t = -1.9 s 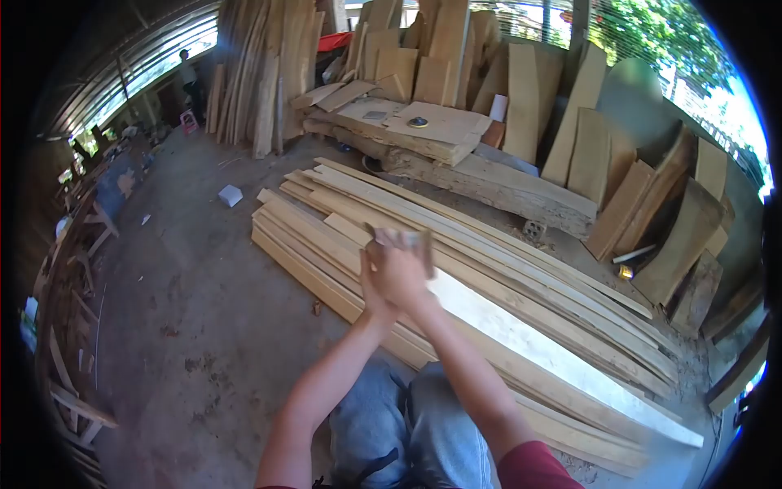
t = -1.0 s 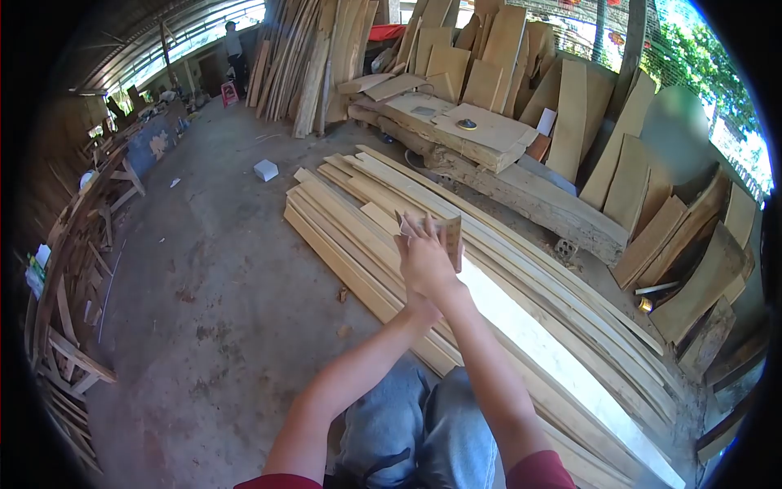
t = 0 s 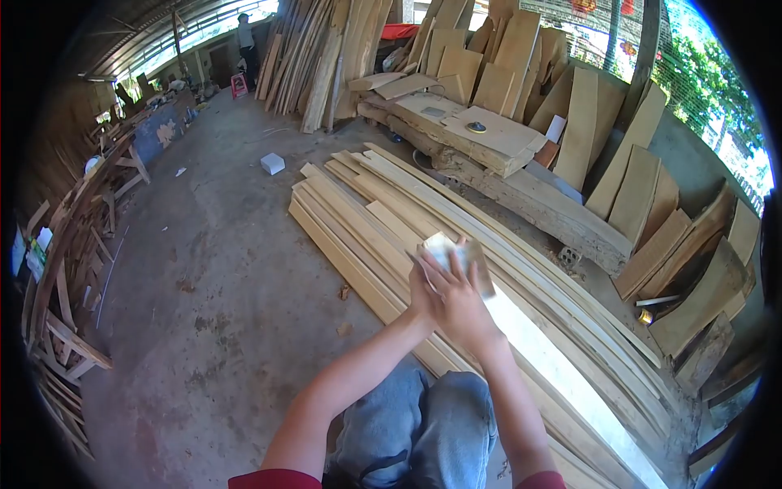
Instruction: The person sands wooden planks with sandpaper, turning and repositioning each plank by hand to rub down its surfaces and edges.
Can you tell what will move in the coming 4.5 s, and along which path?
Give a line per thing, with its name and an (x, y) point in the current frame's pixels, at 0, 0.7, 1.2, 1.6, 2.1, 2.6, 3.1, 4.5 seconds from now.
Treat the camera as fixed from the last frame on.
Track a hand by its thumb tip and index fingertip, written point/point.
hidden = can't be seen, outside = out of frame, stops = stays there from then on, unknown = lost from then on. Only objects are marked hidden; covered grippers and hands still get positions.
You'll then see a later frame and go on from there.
folded brown sandpaper: (467, 265) (564, 360) (537, 342) (574, 384) (550, 358) (507, 299) (546, 328) (568, 355)
right hand: (438, 297)/(428, 263) (547, 355)/(554, 336) (528, 368)/(523, 334) (559, 389)/(566, 359) (544, 374)/(541, 337) (482, 294)/(487, 282) (524, 319)/(521, 319) (558, 350)/(555, 346)

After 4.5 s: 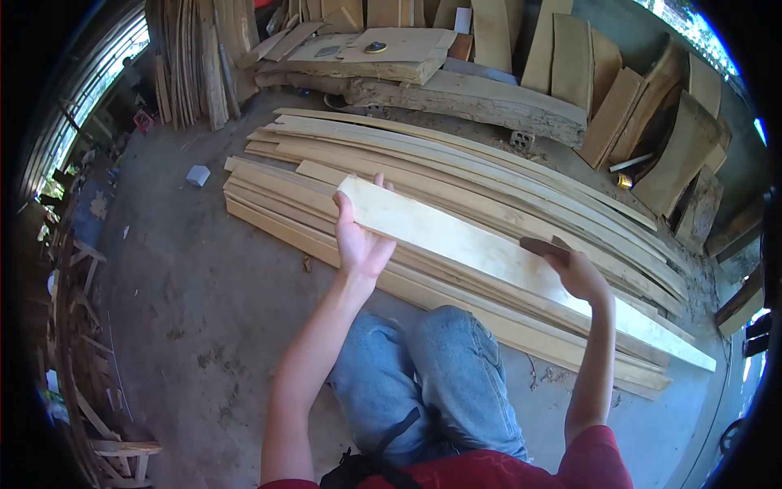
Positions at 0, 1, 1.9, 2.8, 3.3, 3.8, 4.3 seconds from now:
long pale wooden plank: (540, 276) (571, 284) (571, 281) (498, 190) (442, 206) (429, 200) (432, 200)
folded brown sandpaper: (550, 252) (629, 314) (622, 380) (613, 303) (555, 305) (615, 296) (586, 280)
left hand: (337, 192)/(360, 172) (335, 183)/(357, 162) (335, 183)/(359, 163) (459, 219)/(438, 177) (450, 213)/(448, 207) stops
right hand: (536, 250)/(532, 245) (617, 310)/(624, 287) (635, 369)/(630, 369) (637, 290)/(626, 283) (587, 305)/(569, 295) (616, 322)/(621, 302) (581, 287)/(591, 270)

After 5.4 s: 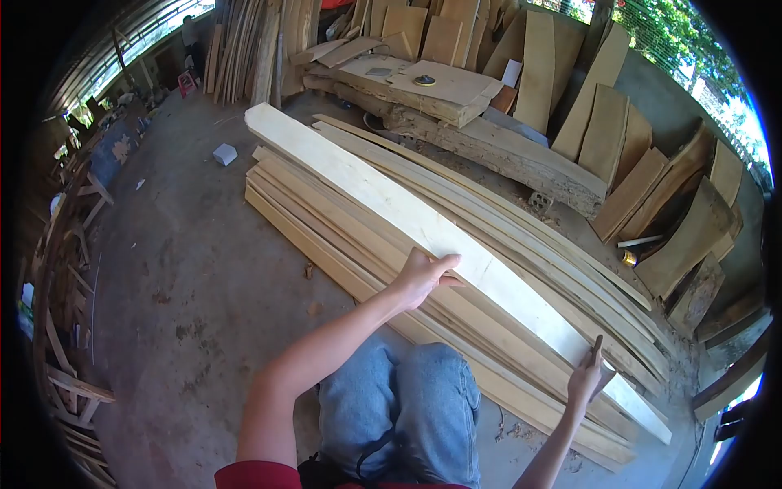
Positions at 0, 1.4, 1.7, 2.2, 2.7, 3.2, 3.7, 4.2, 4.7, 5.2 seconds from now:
long pale wooden plank: (452, 248) (451, 250) (454, 250) (474, 255) (477, 259) (472, 260) (470, 258) (438, 252) (422, 256) (420, 252)
folded brown sandpaper: (599, 368) (516, 278) (601, 367) (484, 250) (611, 387) (534, 319) (578, 426) (583, 380) (540, 378) (489, 288)
left hand: (460, 256)/(461, 250) (454, 259)/(459, 256) (455, 259)/(457, 245) (442, 228)/(453, 219) (452, 229)/(458, 213) (445, 230)/(451, 210) (445, 230)/(451, 209) (402, 230)/(410, 194) (440, 274)/(446, 232) (435, 268)/(439, 231)
right hand: (587, 352)/(597, 334) (504, 291)/(502, 259) (592, 353)/(598, 335) (471, 275)/(468, 231) (598, 381)/(611, 357) (516, 358)/(512, 314) (594, 421)/(590, 415) (607, 376)/(602, 367) (575, 383)/(564, 367) (473, 315)/(474, 263)

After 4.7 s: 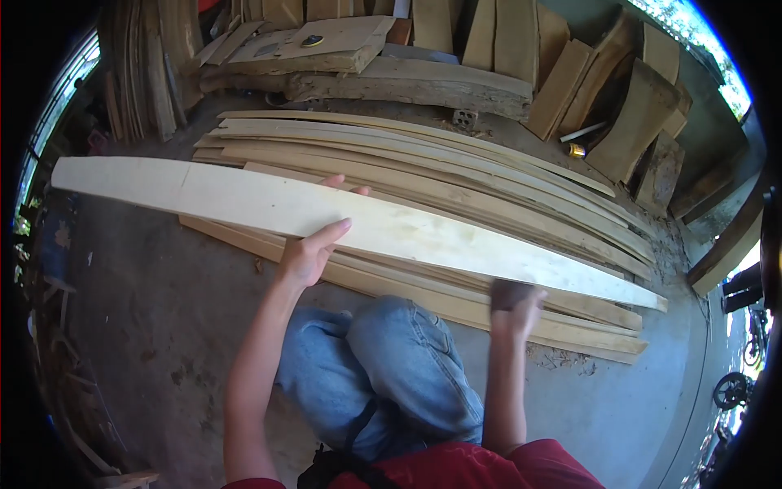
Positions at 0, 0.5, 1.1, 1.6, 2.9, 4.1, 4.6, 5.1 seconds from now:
long pale wooden plank: (324, 213) (322, 209) (325, 210) (306, 213) (328, 235) (359, 249) (361, 246) (405, 228)
folded brown sandpaper: (512, 296) (406, 220) (524, 243) (458, 222) (398, 222) (606, 291) (547, 256) (585, 307)
left hand: (347, 224)/(343, 179) (341, 220)/(336, 180) (345, 223)/(340, 176) (345, 229)/(334, 174) (341, 248)/(320, 196) (324, 262)/(299, 194) (321, 254)/(297, 190) (333, 208)/(328, 169)
right hand: (551, 291)/(535, 277) (402, 254)/(379, 200) (505, 257)/(508, 211) (450, 244)/(428, 203) (398, 245)/(378, 213) (594, 297)/(592, 267) (542, 280)/(529, 244) (575, 310)/(588, 295)

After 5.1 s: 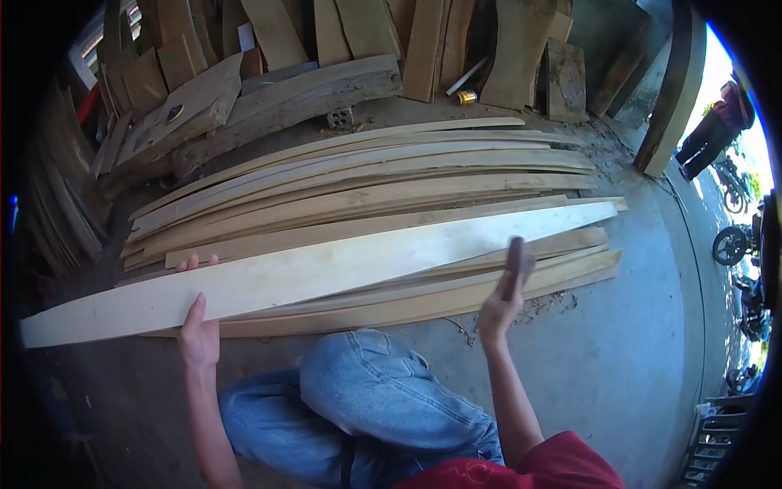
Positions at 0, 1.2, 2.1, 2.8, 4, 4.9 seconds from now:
long pale wooden plank: (275, 280) (285, 286) (254, 306) (267, 316) (299, 317) (280, 318)
folded brown sandpaper: (517, 265) (511, 239) (458, 298) (498, 245) (445, 258) (573, 225)
left hand: (199, 297)/(185, 261) (190, 312)/(179, 274) (141, 337)/(132, 304) (145, 342)/(141, 311) (137, 333)/(136, 310) (146, 318)/(151, 301)
right hand: (507, 272)/(515, 250) (537, 232)/(519, 226) (494, 286)/(474, 278) (496, 261)/(477, 241) (461, 276)/(436, 257) (567, 230)/(568, 226)

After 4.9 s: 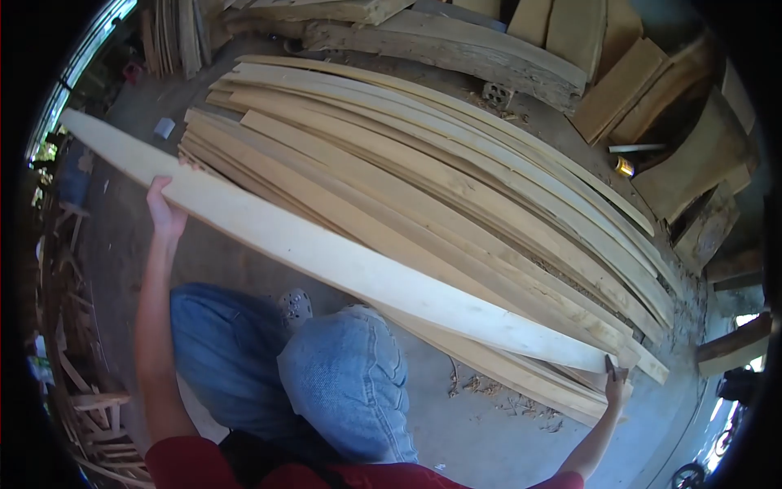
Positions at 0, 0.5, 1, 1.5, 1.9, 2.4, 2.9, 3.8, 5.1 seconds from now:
long pale wooden plank: (305, 247) (294, 232) (290, 257) (350, 233) (396, 237) stops
folded brown sandpaper: (617, 368) (494, 312) (502, 360) (520, 348) (475, 301) (453, 357) (433, 336) (447, 307) (436, 316)
long tan wooden plank: hidden hidden hidden (315, 253) (315, 253) (315, 253) (355, 263) (371, 254) (389, 265)
left hand: (167, 176)/(184, 161) (203, 181)/(209, 182) (235, 213)/(218, 214) (307, 206)/(263, 206) (323, 226)/(308, 196) (351, 294)/(332, 253) (362, 287)/(339, 256) (361, 282)/(345, 249) (401, 208)/(411, 186)
right hand: (609, 369)/(612, 365) (495, 324)/(496, 321) (480, 363)/(492, 356) (515, 339)/(515, 347) (495, 299)/(491, 302) (472, 353)/(462, 361) (444, 335)/(439, 337) (461, 294)/(461, 300) (441, 301)/(446, 305)

